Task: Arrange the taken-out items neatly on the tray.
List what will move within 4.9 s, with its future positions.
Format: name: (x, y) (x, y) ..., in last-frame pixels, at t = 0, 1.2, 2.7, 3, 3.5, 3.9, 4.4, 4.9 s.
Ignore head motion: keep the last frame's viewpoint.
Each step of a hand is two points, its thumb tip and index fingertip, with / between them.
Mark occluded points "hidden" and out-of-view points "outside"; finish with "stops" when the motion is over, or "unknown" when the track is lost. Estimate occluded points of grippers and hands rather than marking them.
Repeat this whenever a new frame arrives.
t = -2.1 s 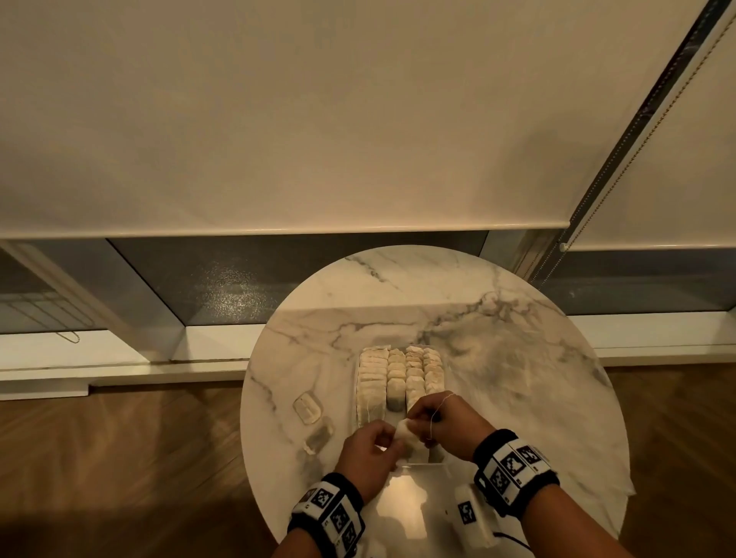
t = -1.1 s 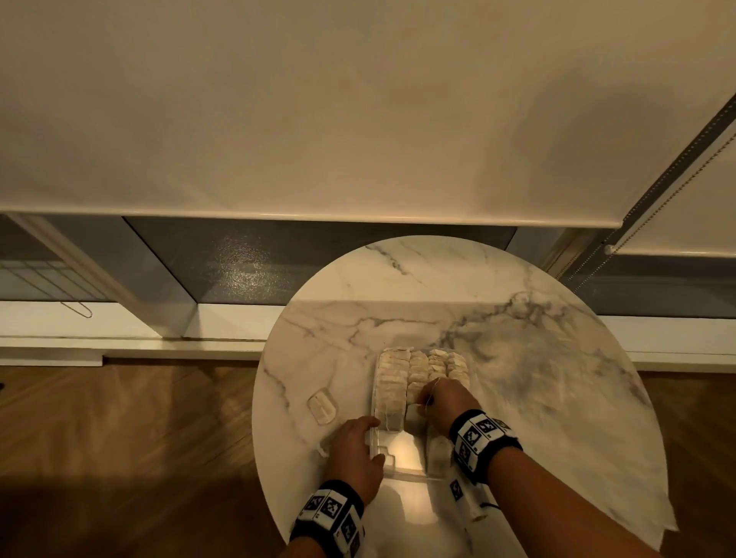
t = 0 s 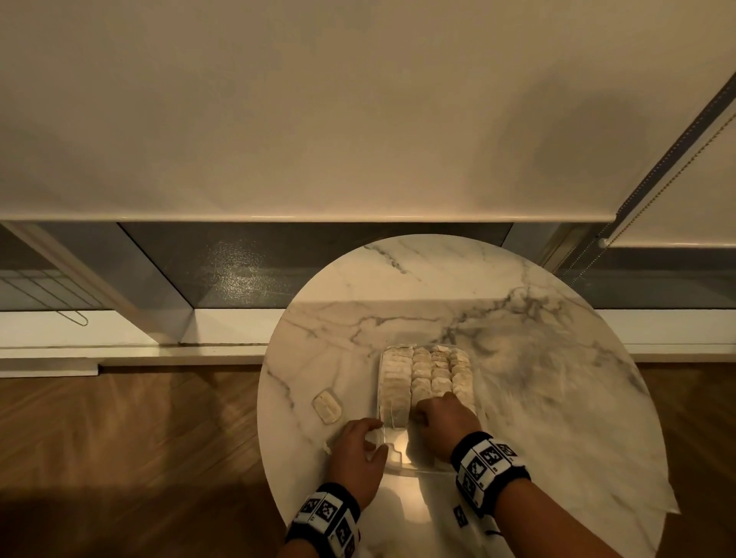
white tea bag: (333, 442) (343, 447) (435, 418) (442, 422) (477, 429) (477, 429) (453, 425) (470, 397)
left hand: (386, 444)/(385, 421) (330, 455)/(327, 451) (433, 431)/(428, 418) (436, 440)/(437, 425) (423, 428)/(422, 413) (425, 421)/(431, 419) (454, 434)/(456, 439) (425, 422)/(421, 417)
right hand: (416, 415)/(411, 410) (410, 465)/(401, 452) (435, 433)/(443, 427) (449, 415)/(447, 413) (480, 413)/(483, 424) (488, 418)/(491, 428) (460, 420)/(461, 423) (488, 395)/(486, 394)

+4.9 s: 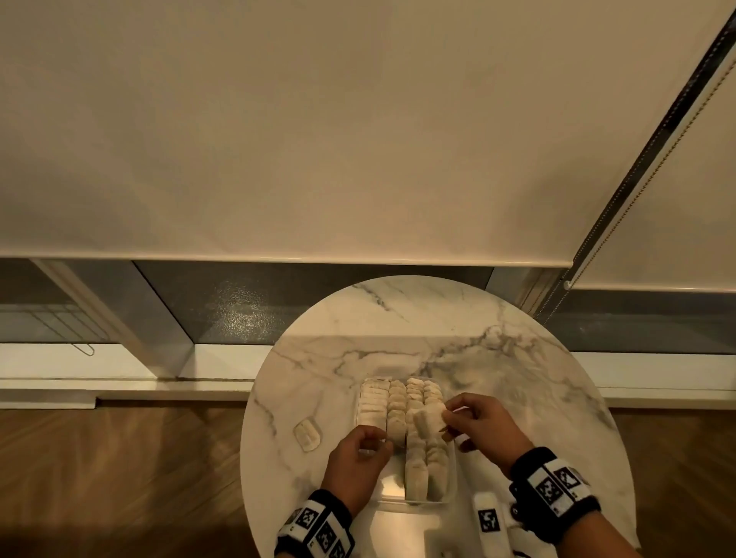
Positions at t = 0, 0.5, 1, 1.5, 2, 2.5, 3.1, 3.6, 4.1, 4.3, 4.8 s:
white tea bag: (430, 420) (391, 447) (391, 454) (390, 439) (389, 437) (388, 442) (388, 445) hidden hidden hidden hidden
white tea bag: (307, 435) (307, 435) (307, 435) (307, 435) (307, 435) (308, 447) (310, 463) (373, 436) (453, 468) (474, 480) (426, 482)
left hand: (390, 444)/(387, 439) (395, 444)/(396, 445) (357, 453)/(355, 428) (355, 455)/(352, 429) (328, 432)/(333, 424) (297, 446)/(308, 424) (315, 464)/(312, 461) (374, 445)/(374, 433) (392, 479)/(390, 471) (400, 484)/(400, 477) (436, 488)/(436, 475)
right hand: (447, 419)/(445, 419) (395, 446)/(395, 446) (393, 454)/(394, 453) (400, 430)/(395, 430) (399, 417)/(396, 411) (384, 452)/(390, 455) (395, 440)/(396, 434) (383, 430)/(383, 433) (460, 472)/(464, 470) (482, 478)/(481, 483) (429, 488)/(429, 487)

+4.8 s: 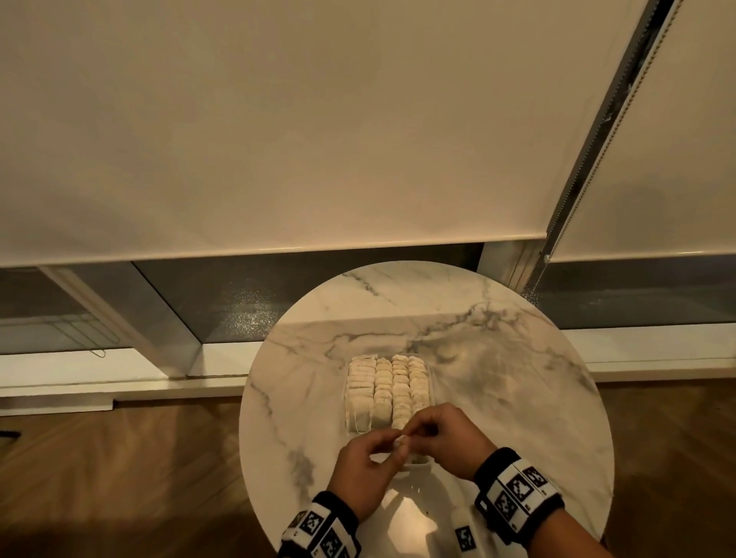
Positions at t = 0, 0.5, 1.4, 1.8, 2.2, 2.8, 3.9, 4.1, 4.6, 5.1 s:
white tea bag: (401, 442) (389, 429) (363, 432) (378, 424) (379, 421) (381, 413) (382, 412) (382, 411) (380, 418) (380, 418)
left hand: (407, 444)/(408, 433) (393, 440)/(396, 439) (362, 435)/(362, 443) (376, 419)/(375, 427) (371, 417)/(364, 409) (391, 434)/(388, 440) (380, 416)/(370, 413) (382, 412)/(372, 412) (400, 452)/(396, 458) (401, 449)/(374, 433)
right hand: (402, 444)/(401, 443) (393, 425)/(394, 427) (422, 430)/(433, 422) (423, 434)/(431, 423) (421, 437)/(431, 424) (421, 438)/(430, 424) (419, 441)/(428, 426) (419, 442)/(428, 426) (421, 441)/(432, 422) (420, 447)/(431, 424)

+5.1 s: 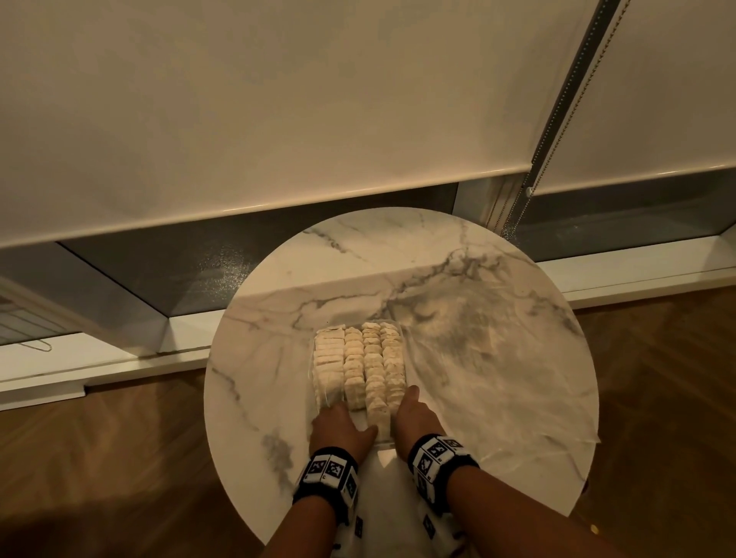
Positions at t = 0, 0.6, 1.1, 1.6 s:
translucent plastic bag: (497, 354) (497, 354) (497, 354) (508, 383)
left hand: (381, 423)/(352, 407) (380, 416)/(369, 413) (512, 484)/(513, 470) (516, 431)/(503, 423)
right hand: (402, 416)/(412, 389) (399, 412)/(412, 392) (541, 463)/(525, 454) (520, 441)/(505, 419)

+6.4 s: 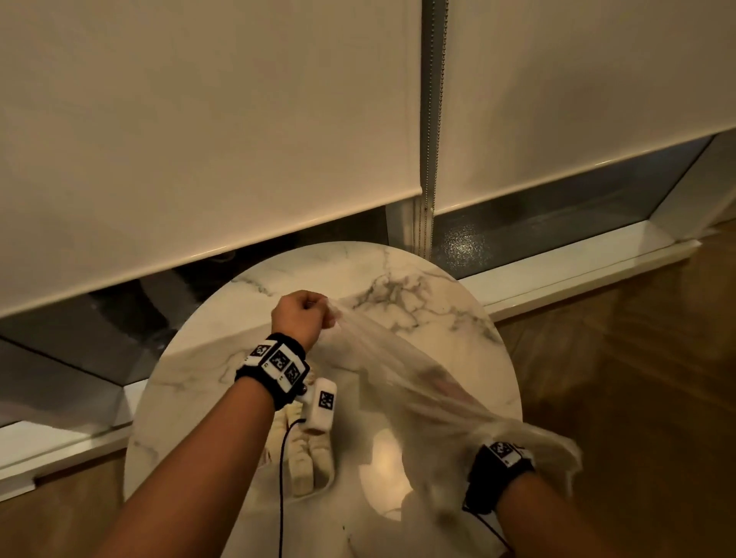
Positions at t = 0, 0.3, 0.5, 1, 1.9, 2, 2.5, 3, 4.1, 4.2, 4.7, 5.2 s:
translucent plastic bag: (425, 391) (405, 351) (407, 329) (427, 330) (427, 330) (427, 330) (427, 330) (427, 330) (426, 318) (427, 318) (409, 306) (422, 304)
bunch of white tea bags: hidden (453, 407) (466, 400) (465, 415) (411, 439) (382, 446) (258, 458) (208, 491) (200, 459) (197, 460) (190, 464) (194, 476)
white tea bag: hidden (376, 390) (376, 390) (384, 384) (373, 445) (354, 468) hidden hidden hidden hidden hidden hidden
left hand: (320, 302)/(326, 305) (301, 269)/(305, 268) (306, 273)/(307, 272) (379, 382)/(373, 365) (372, 435)/(380, 440) (372, 446)/(385, 443) (262, 470)/(294, 449) (211, 458)/(238, 448) (192, 451)/(197, 447) (190, 454)/(194, 449) (180, 457)/(181, 454) (183, 470)/(186, 463)

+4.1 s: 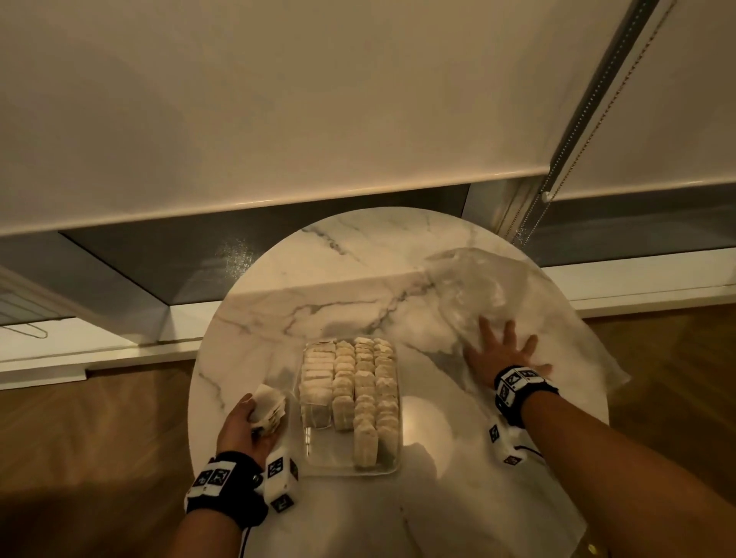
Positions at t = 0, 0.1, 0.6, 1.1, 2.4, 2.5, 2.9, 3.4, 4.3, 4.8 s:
clear plastic tray of tea bags: (351, 406) (351, 406) (351, 406) (351, 406) (351, 406) (351, 406) (363, 408) (374, 416) (365, 419) (365, 419)
translucent plastic bag: (517, 316) (518, 316) (509, 301) (512, 299) (497, 313) stops
bunch of white tea bags: (268, 410) (266, 410) (260, 413) (263, 426) (269, 428) (269, 429) (271, 439) (278, 441) (252, 447) (249, 448)
left hand: (259, 399)/(264, 396) (258, 401)/(261, 398) (249, 404)/(252, 402) (251, 416)/(254, 411) (256, 418)/(257, 410) (257, 420)/(259, 411) (259, 426)/(259, 421) (247, 433)/(244, 420) (238, 468)/(227, 454) (233, 457)/(225, 448)
right hand: (461, 345)/(483, 319) (459, 347)/(480, 319) (450, 281)/(488, 232) (456, 339)/(467, 312) (418, 343)/(425, 342) (390, 388)/(403, 383) (418, 423)/(419, 410) (418, 436)/(435, 415) (256, 444)/(272, 416) (272, 431)/(275, 433)

